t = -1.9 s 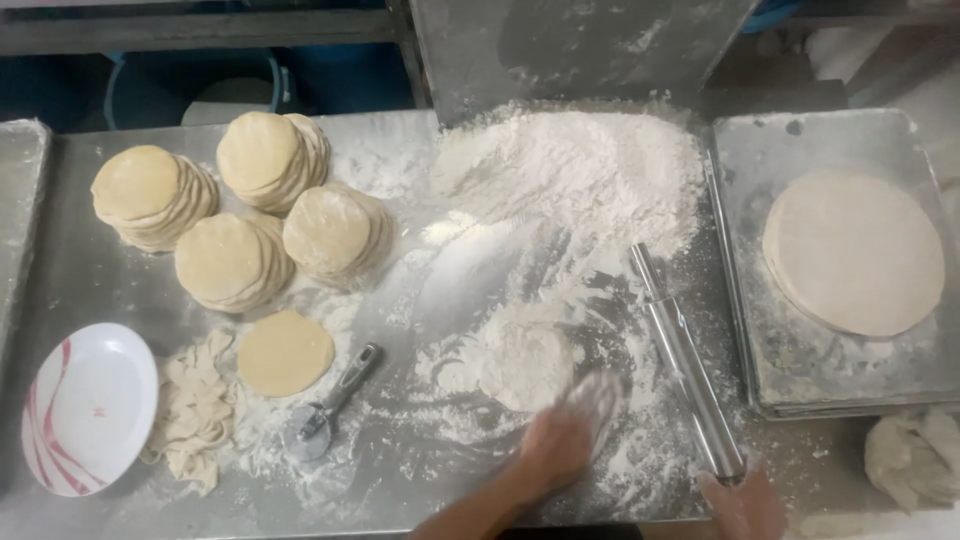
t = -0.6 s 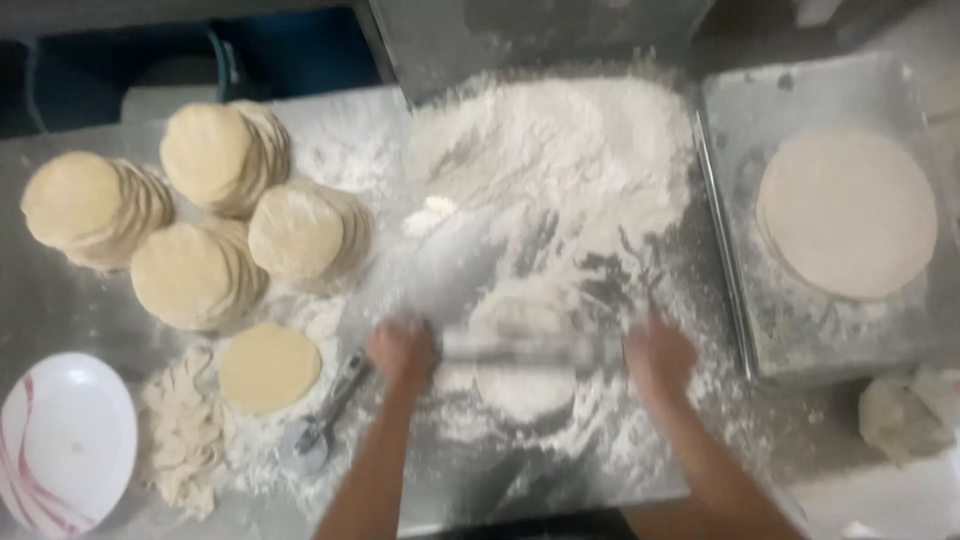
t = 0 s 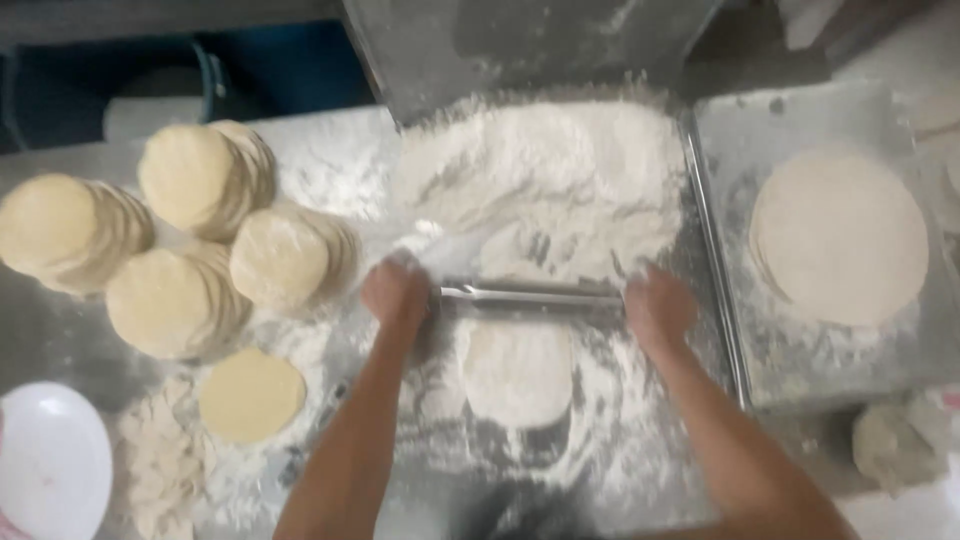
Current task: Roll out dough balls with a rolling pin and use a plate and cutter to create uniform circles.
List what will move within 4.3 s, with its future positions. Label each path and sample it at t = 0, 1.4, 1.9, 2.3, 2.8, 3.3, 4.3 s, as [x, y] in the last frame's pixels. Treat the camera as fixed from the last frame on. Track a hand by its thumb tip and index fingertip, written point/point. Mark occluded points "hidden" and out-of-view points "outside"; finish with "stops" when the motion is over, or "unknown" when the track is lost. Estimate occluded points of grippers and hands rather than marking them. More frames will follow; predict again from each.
floured dough piece: [518, 372] [518, 372] [518, 372] [518, 372] [512, 335] [521, 338] [572, 324]
steel rolling pin: [530, 299] [540, 396] [530, 441] [710, 382] [701, 389] [753, 362] [753, 362]
left hand: [412, 290]/[405, 301] [416, 326]/[412, 333] [402, 340]/[382, 305] [569, 477]/[541, 425] [553, 326]/[519, 303] [547, 356]/[542, 314] [581, 322]/[590, 290]
right hand: [636, 294]/[645, 308] [634, 341]/[641, 321] [652, 373]/[654, 377] [748, 474]/[750, 474] [724, 466]/[716, 477] [627, 363]/[624, 336] [594, 336]/[588, 315]

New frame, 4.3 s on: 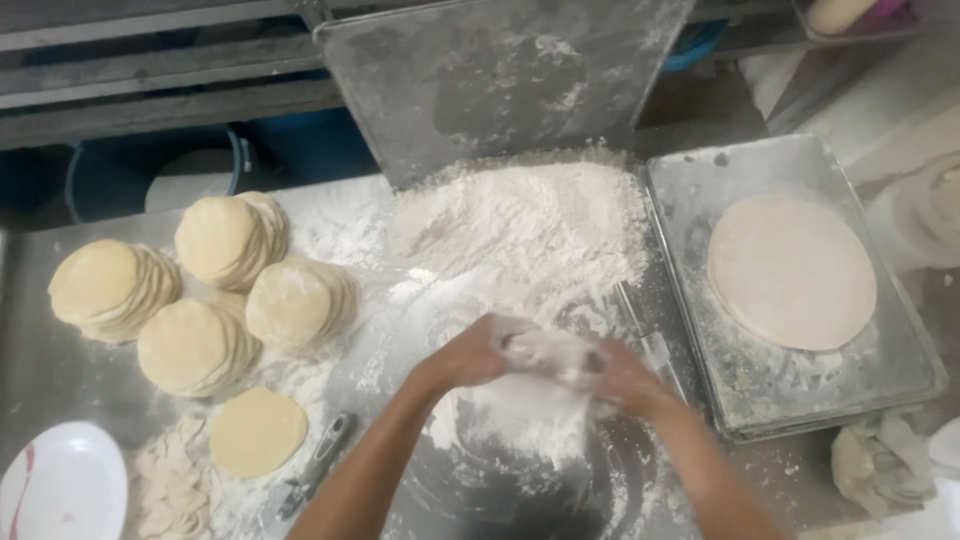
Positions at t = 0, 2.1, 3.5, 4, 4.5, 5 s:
floured dough piece: [540, 368] [472, 423] stops
steel rolling pin: [660, 375] [665, 407] [502, 432] [504, 417] [500, 387] [488, 419]
left hand: [540, 363]/[549, 334] [304, 516]/[296, 463] [409, 403]/[404, 415] [415, 378]/[417, 385] [414, 348]/[409, 359] [412, 370]/[403, 377]
right hand: [557, 377]/[554, 359] [739, 494]/[738, 508] [573, 420]/[582, 416] [629, 410]/[644, 395] [617, 393]/[627, 384] [612, 443]/[620, 426]

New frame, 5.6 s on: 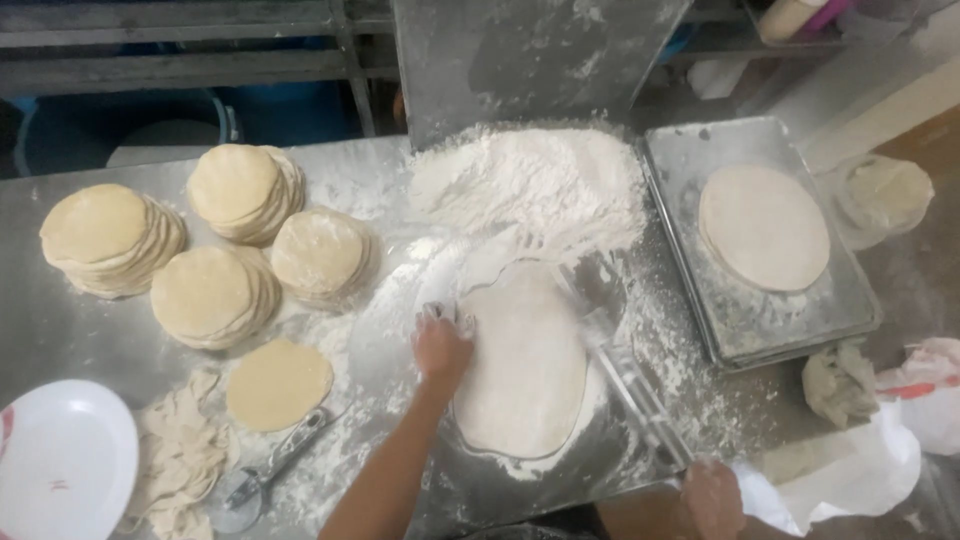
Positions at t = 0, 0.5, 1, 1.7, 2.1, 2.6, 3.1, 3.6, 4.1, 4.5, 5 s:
floured dough piece: [521, 360] [540, 350] [517, 342] [550, 374] [553, 377] [562, 372] [531, 374] stops
steel rolling pin: [633, 387] [678, 324] [678, 324] [666, 334] [666, 331] [672, 340] [565, 354] [557, 327] [552, 431] [447, 329] [525, 340]
left hand: [465, 320]/[444, 313] [499, 340]/[499, 324] [488, 393]/[487, 396] [595, 387]/[586, 347] [569, 400]/[569, 364] [594, 392]/[591, 354] [494, 333]/[481, 300] [452, 300]/[451, 310] [439, 413]/[444, 419] [352, 394]/[351, 399] [424, 344]/[418, 362]
right hand: [683, 476]/[687, 468] [581, 313]/[573, 268] [566, 314]/[542, 318] [723, 433]/[710, 406] [719, 422]/[732, 399] [712, 423]/[725, 419] [657, 394]/[657, 399] [642, 347]/[645, 344] [638, 416]/[636, 412] [514, 273]/[517, 269] [609, 312]/[614, 314]

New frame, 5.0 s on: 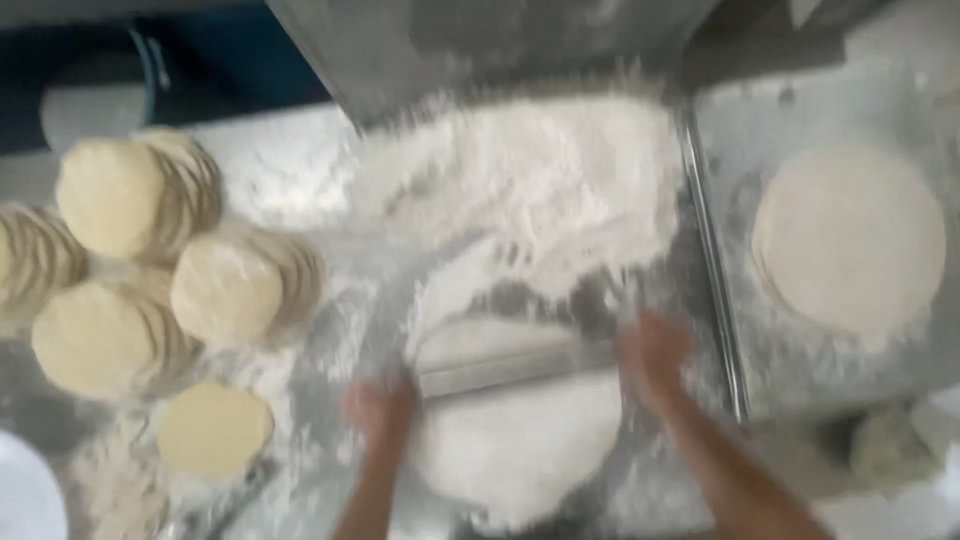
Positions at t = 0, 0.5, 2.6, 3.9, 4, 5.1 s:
floured dough piece: [514, 420] [514, 420] [547, 407] [524, 394] stops
steel rolling pin: [514, 368] [548, 493] [714, 362] stops
white plate with red stripes: [27, 489] [27, 489] [27, 489] [27, 489] [27, 489] [506, 387]
left hand: [396, 364]/[391, 382] [417, 485]/[433, 490] unknown
right hand: [626, 320]/[633, 321] [663, 438]/[662, 427] [589, 376]/[590, 347] [350, 522]/[321, 497] [321, 526]/[286, 502] unknown

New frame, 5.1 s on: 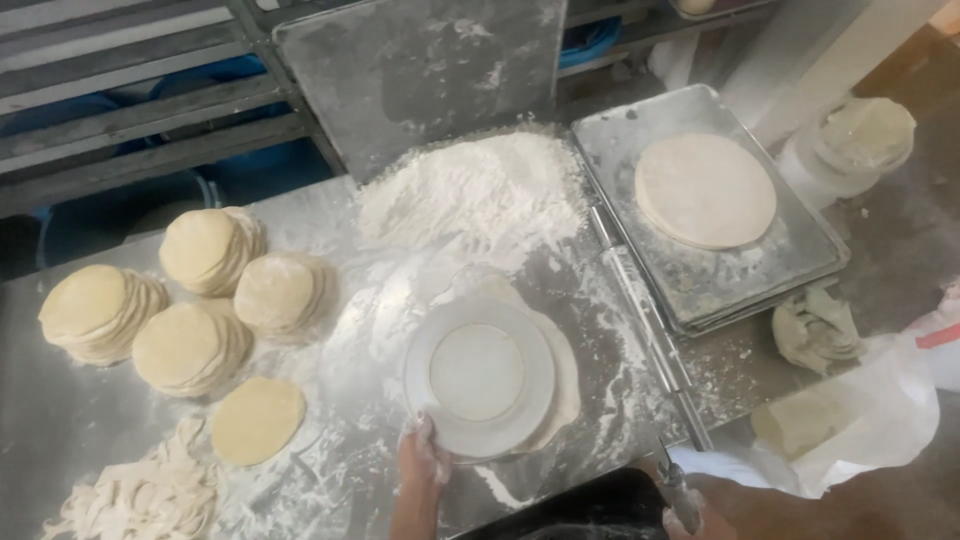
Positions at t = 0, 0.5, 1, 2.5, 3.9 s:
wheel dough cutter: hidden [660, 444] [566, 467] [555, 451] [338, 440]
left hand: [426, 417]/[431, 402] [424, 451]/[420, 436] [421, 439]/[423, 421] [482, 420]/[489, 419] [514, 413]/[504, 390]

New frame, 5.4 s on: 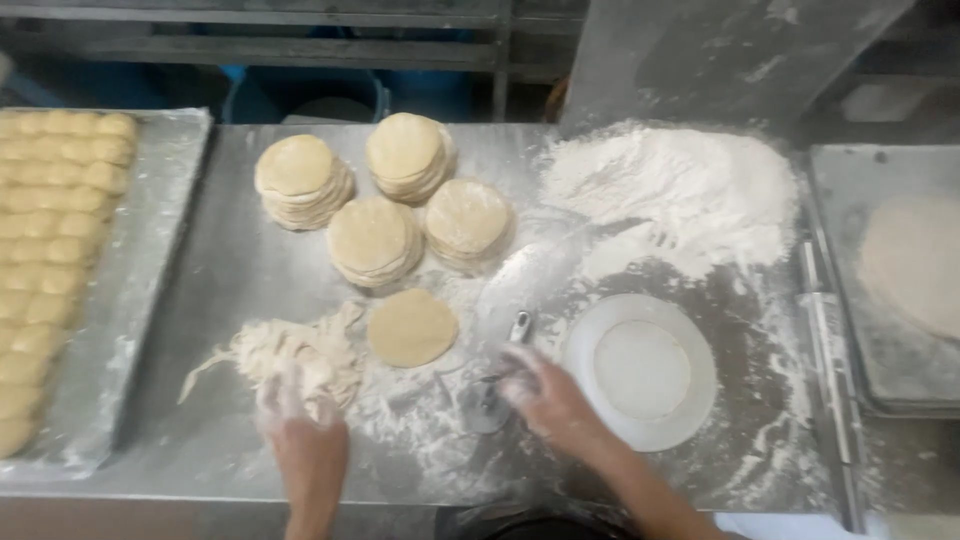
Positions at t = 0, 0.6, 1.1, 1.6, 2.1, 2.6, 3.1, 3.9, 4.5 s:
floured dough piece: [649, 366] [649, 366] [649, 366] [649, 366] [654, 393] [651, 383] [629, 421] [922, 274] [942, 258]
white plate with red stripes: [641, 370] [647, 380] [505, 379] [385, 337] [294, 305] [294, 305] hidden hidden hidden
dough trimmings: [293, 368] [323, 367] [323, 367] hidden hidden hidden hidden hidden hidden
left hand: [334, 397]/[305, 372] [574, 372]/[562, 355] [425, 350]/[437, 343] unknown
right hand: [508, 388]/[501, 355] [721, 407]/[720, 402] [573, 432]/[551, 422] [525, 477]/[518, 450] [678, 484]/[670, 458] [726, 377]/[719, 340] [682, 454]/[674, 424] outside outside

